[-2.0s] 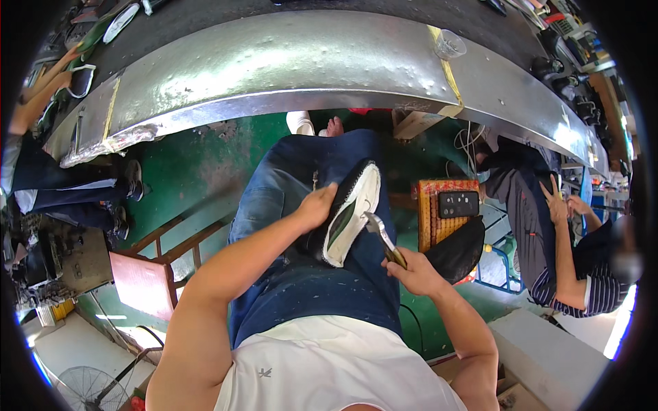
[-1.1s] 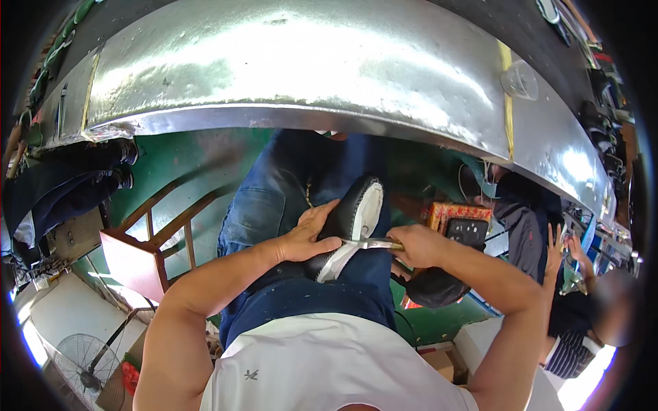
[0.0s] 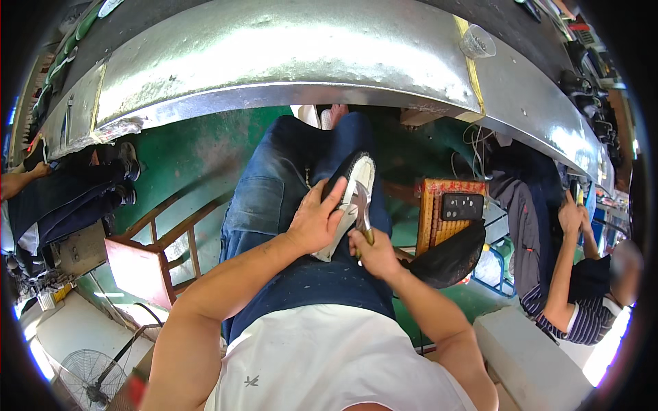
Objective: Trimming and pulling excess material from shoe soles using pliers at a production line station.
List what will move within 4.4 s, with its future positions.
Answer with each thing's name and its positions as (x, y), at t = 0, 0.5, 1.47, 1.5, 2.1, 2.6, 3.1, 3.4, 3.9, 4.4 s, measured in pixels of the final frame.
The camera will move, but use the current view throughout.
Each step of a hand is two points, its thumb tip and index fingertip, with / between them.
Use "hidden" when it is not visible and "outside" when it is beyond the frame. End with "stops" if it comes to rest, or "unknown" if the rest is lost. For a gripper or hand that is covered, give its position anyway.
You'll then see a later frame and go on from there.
black ankle boot with white insole: (347, 203) (347, 206) (345, 208) (345, 208) (348, 210) (344, 205) (327, 112) (297, 76) (302, 97) (348, 209)
metal lasting pliers: (364, 218) (378, 186) (350, 240) (349, 238) (374, 232) (384, 217) (374, 221) (362, 235) (375, 206) hidden
left hand: (339, 212)/(342, 178) (343, 208)/(356, 184) (346, 213)/(339, 171) (345, 213)/(339, 171) (336, 236)/(324, 190) (353, 197)/(334, 171) (254, 89)/(322, 89) (243, 72)/(308, 63) (246, 91)/(309, 85) (313, 192)/(313, 173)
right hand: (352, 232)/(350, 241) (382, 207)/(381, 214) (364, 264)/(369, 252) (363, 263)/(368, 250) (385, 255)/(386, 265) (387, 239)/(375, 246) (376, 242)/(378, 243) (364, 258)/(377, 246) (377, 231)/(393, 215) (376, 176)/(354, 167)

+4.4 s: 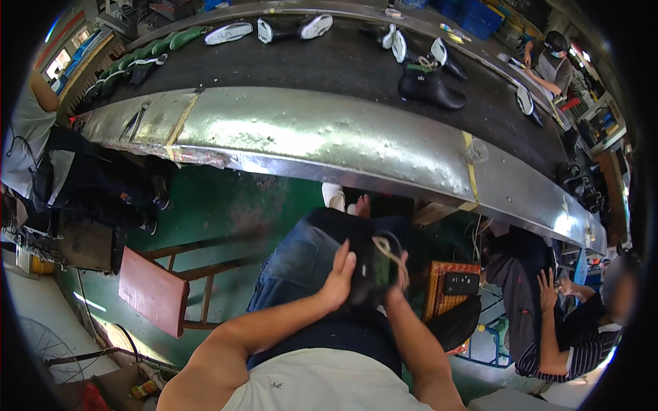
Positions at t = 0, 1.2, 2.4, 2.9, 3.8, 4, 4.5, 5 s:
black ankle boot with white insole: (372, 272) (372, 227) (404, 73) stops
metal lasting pliers: hidden hidden (382, 303) (382, 303) (382, 303) (382, 303) (367, 315) (378, 322)
black ankle boot with white insole: (278, 30) (278, 30) (278, 30) (300, 22) (325, 114) stops
left hand: (349, 254)/(347, 243) (345, 220)/(366, 199) (340, 69)/(342, 56) (285, 35)/(275, 40) (369, 204)/(370, 169) (312, 256)/(311, 239) (267, 260)/(255, 259) (294, 121)/(283, 75)
right hand: (395, 250)/(378, 243) (369, 231)/(383, 204) (412, 174)/(418, 149) (408, 184)/(414, 154) (405, 175)/(414, 157) (384, 268)/(393, 250) (375, 331)/(382, 322) (380, 339)/(379, 332)

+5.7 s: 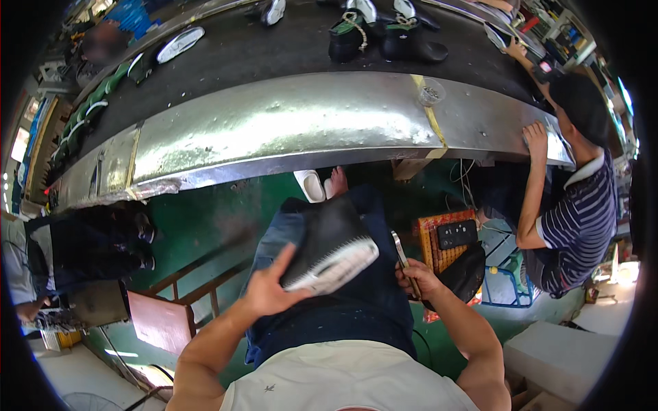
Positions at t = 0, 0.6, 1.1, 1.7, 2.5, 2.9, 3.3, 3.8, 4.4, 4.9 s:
metal lasting pliers: (404, 262) (411, 261) (354, 268) (324, 246) (334, 269) (347, 215) (356, 202) (343, 209) (306, 166) (315, 205)
black ankle boot with white insole: (329, 249) (337, 271) (290, 266) (285, 266) (288, 268) (303, 267) (310, 254) (265, 245) (257, 128) (259, 109)
left hand: (308, 294)/(288, 245) (368, 273)/(368, 240) (287, 254)/(276, 224) (274, 245)/(272, 226) (284, 260)/(277, 228) (312, 291)/(285, 239) (303, 298)/(278, 244) (241, 264)/(236, 214) (253, 101)/(225, 110) (288, 136)/(273, 118)
right hand: (404, 271)/(398, 267) (414, 274)/(399, 266) (351, 295)/(347, 285) (318, 270)/(323, 271) (332, 291)/(329, 271) (325, 251)/(326, 237) (342, 216)/(330, 224) (308, 265)/(305, 222) (279, 180)/(285, 177) (314, 219)/(308, 214)

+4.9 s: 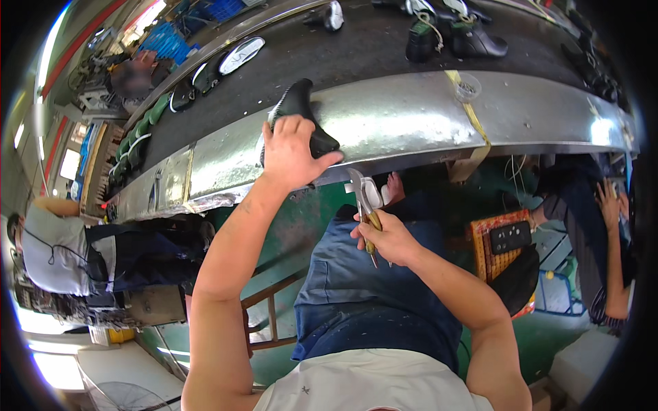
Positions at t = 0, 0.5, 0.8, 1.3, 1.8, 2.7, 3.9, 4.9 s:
metal lasting pliers: (365, 211) (357, 209) (337, 194) (330, 191) (384, 256) (335, 187) (396, 220) (432, 269)
black ankle boot with white insole: (296, 123) (300, 120) (299, 124) (298, 131) (290, 134) (292, 133) (316, 172) (396, 267)
left hand: (328, 147)/(311, 130) (318, 142)/(313, 135) (310, 138)/(306, 132) (302, 109)/(281, 89) (297, 100)/(264, 96) (297, 101)/(267, 100) (282, 149)/(293, 147) (383, 261)/(387, 257)
right hand: (359, 226)/(355, 221) (353, 223)/(354, 227) (332, 214)/(335, 218) (323, 198)/(320, 209) (383, 269)/(385, 275) (337, 190)/(318, 195) (370, 270)/(386, 233) (415, 270)/(413, 267)

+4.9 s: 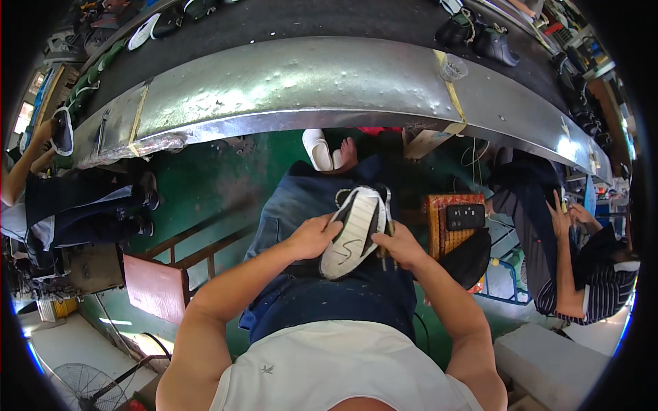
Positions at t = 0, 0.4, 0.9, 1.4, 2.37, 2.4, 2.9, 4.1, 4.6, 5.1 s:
metal lasting pliers: (389, 236) (391, 254) (365, 256) (371, 251) (366, 246) (366, 245) (376, 241) (365, 226) (365, 241) (407, 243)
black ankle boot with white insole: (352, 231) (345, 229) (356, 228) (362, 224) (350, 221) (350, 221) (351, 219) (350, 226) (351, 228) (345, 209)
left hand: (339, 223)/(341, 220) (339, 253)/(336, 220) (347, 261)/(323, 223) (356, 264)/(332, 222) (325, 228)/(324, 217) (326, 228)/(324, 216) (345, 243)/(343, 217) (344, 244)/(327, 209) (345, 255)/(327, 211) (338, 229)/(343, 169)
right hand: (372, 236)/(369, 233) (396, 279)/(394, 262) (390, 271)/(380, 246) (385, 268)/(385, 249) (377, 262)/(379, 250) (377, 256)/(378, 242) (381, 247)/(388, 234) (371, 235)/(380, 241) (370, 251)/(379, 257) (412, 244)/(398, 254)

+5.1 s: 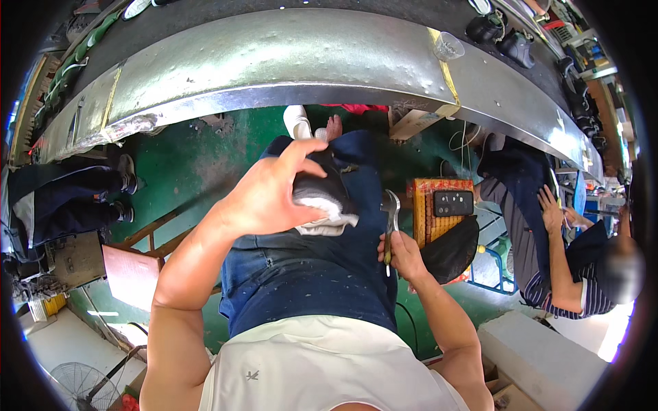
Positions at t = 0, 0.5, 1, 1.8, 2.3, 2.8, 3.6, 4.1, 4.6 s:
metal lasting pliers: (391, 228) (391, 233) (371, 237) (373, 225) (351, 236) (371, 218) (380, 228) (367, 194) (357, 216)
black ankle boot with white insole: (322, 193) (332, 216) (344, 222) (346, 220) (336, 217) (343, 214) stops
left hand: (314, 215)/(320, 148) (357, 158)/(351, 177) (327, 214)/(328, 202) (332, 219)/(330, 202) (326, 220)/(326, 197) (342, 224)/(329, 187) (339, 218)/(350, 195) (339, 222)/(354, 203) (342, 224)/(325, 191)
right hand: (396, 229)/(381, 239) (384, 253)/(381, 246) (385, 261)/(383, 231) (392, 247)/(386, 229) (352, 254)/(359, 248) (368, 233)/(370, 228) (379, 240)/(373, 249) (370, 207)/(375, 220) (363, 231)/(369, 232)

